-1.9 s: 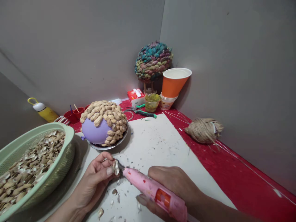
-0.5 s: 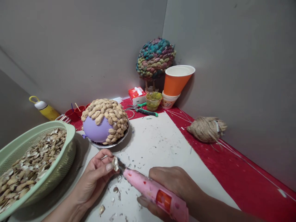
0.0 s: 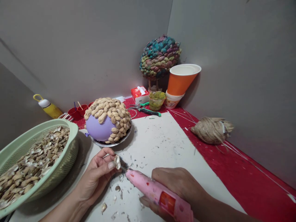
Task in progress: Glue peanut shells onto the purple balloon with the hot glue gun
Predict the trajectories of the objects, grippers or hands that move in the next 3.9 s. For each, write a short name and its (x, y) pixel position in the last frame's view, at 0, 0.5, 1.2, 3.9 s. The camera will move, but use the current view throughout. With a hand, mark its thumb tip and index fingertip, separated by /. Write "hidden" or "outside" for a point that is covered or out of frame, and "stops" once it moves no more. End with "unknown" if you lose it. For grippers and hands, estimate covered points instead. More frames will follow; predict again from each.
peanut shell: (117, 162) (118, 163) (122, 167) (118, 162)
left hand: (116, 163)/(114, 156) (117, 164)/(115, 157) (121, 167)/(117, 159) (116, 163)/(115, 156)
right hand: (142, 194)/(162, 194) (144, 189)/(162, 192) (142, 190)/(160, 192) (150, 194)/(165, 200)

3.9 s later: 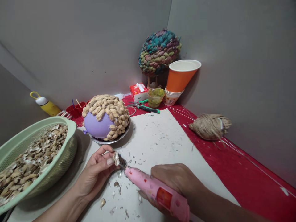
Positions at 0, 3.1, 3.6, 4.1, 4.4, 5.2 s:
pink hot glue gun: (157, 192) (119, 86) (119, 85) (119, 87) (119, 87) (121, 89)
left hand: (114, 160)/(113, 153) (103, 124)/(103, 124) (103, 123)/(104, 123) (103, 122)/(104, 119) (102, 124)/(103, 119) (95, 132)/(95, 126)
right hand: (148, 189)/(162, 195) (111, 92)/(111, 96) (111, 92)/(113, 97) (110, 93)/(109, 94) (111, 94)/(106, 90) (109, 95)/(109, 99)

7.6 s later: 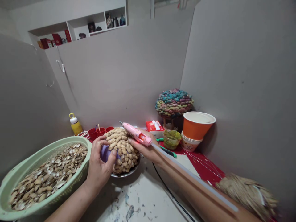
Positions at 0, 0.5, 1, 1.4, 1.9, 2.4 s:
pink hot glue gun: hidden (136, 134) (147, 122) (141, 138) (123, 175) hidden

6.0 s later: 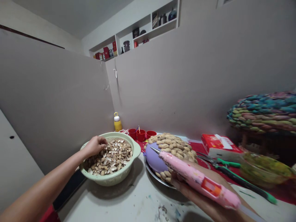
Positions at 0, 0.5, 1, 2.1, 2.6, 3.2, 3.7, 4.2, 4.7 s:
pink hot glue gun: (197, 177) (198, 171) (220, 155) (219, 154) (209, 144) (206, 144) stops
peanut shell: hidden hidden (135, 150) (173, 160) stops
left hand: (109, 146)/(109, 143) (106, 144)/(105, 143) (136, 149)/(133, 148) (175, 165)/(171, 159) (171, 163)/(176, 159) (171, 162)/(171, 160) (169, 164)/(172, 158) stops
right hand: (175, 179)/(172, 181) (174, 172)/(164, 153) (194, 156)/(194, 168) (197, 154)/(195, 156) (199, 147)/(205, 154) (197, 149)/(201, 152) (198, 149)/(204, 154) stops

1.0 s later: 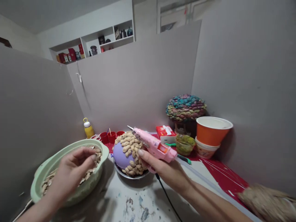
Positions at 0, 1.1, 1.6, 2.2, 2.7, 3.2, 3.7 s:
pink hot glue gun: (154, 145) (154, 144) (153, 137) stops
peanut shell: (98, 157) (129, 157) (133, 155) (131, 157) (132, 157) stops
left hand: (97, 157)/(96, 156) (131, 161)/(129, 156) (131, 160)/(133, 155) (130, 159)/(130, 157) stops
right hand: (139, 150)/(141, 159) (142, 148)/(141, 149) (147, 141)/(151, 145) stops

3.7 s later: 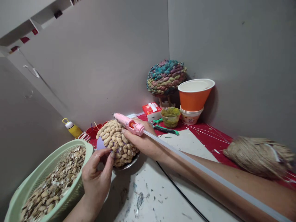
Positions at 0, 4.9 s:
left hand: (111, 156)/(110, 151) (48, 191)/(54, 188)

